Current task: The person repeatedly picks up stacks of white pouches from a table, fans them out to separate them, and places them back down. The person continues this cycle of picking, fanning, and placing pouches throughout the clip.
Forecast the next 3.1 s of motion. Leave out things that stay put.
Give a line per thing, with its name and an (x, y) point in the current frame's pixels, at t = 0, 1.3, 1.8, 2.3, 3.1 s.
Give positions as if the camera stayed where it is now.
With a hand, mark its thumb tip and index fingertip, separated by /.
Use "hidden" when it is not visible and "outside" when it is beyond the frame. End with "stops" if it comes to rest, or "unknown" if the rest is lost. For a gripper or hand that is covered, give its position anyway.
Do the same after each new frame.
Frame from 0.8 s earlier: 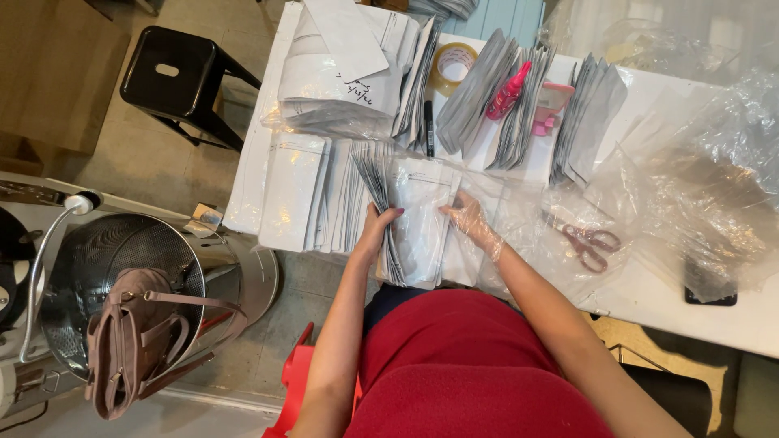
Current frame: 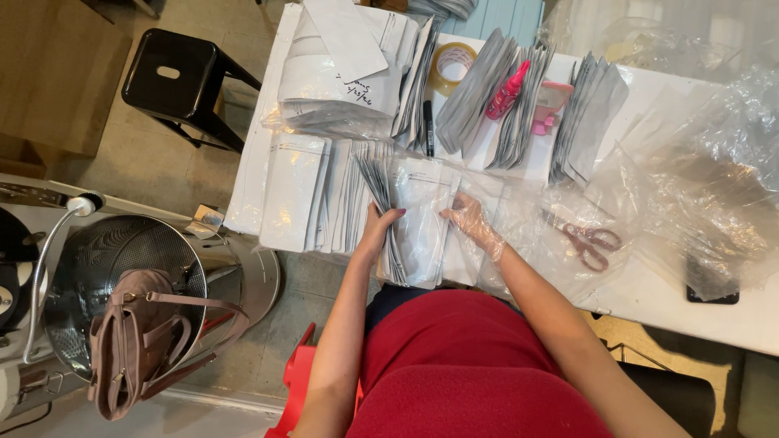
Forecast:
right hand: (437, 212)/(443, 197) (433, 213)/(441, 202) (433, 212)/(443, 202) (433, 212)/(444, 203) (419, 204)/(442, 191)

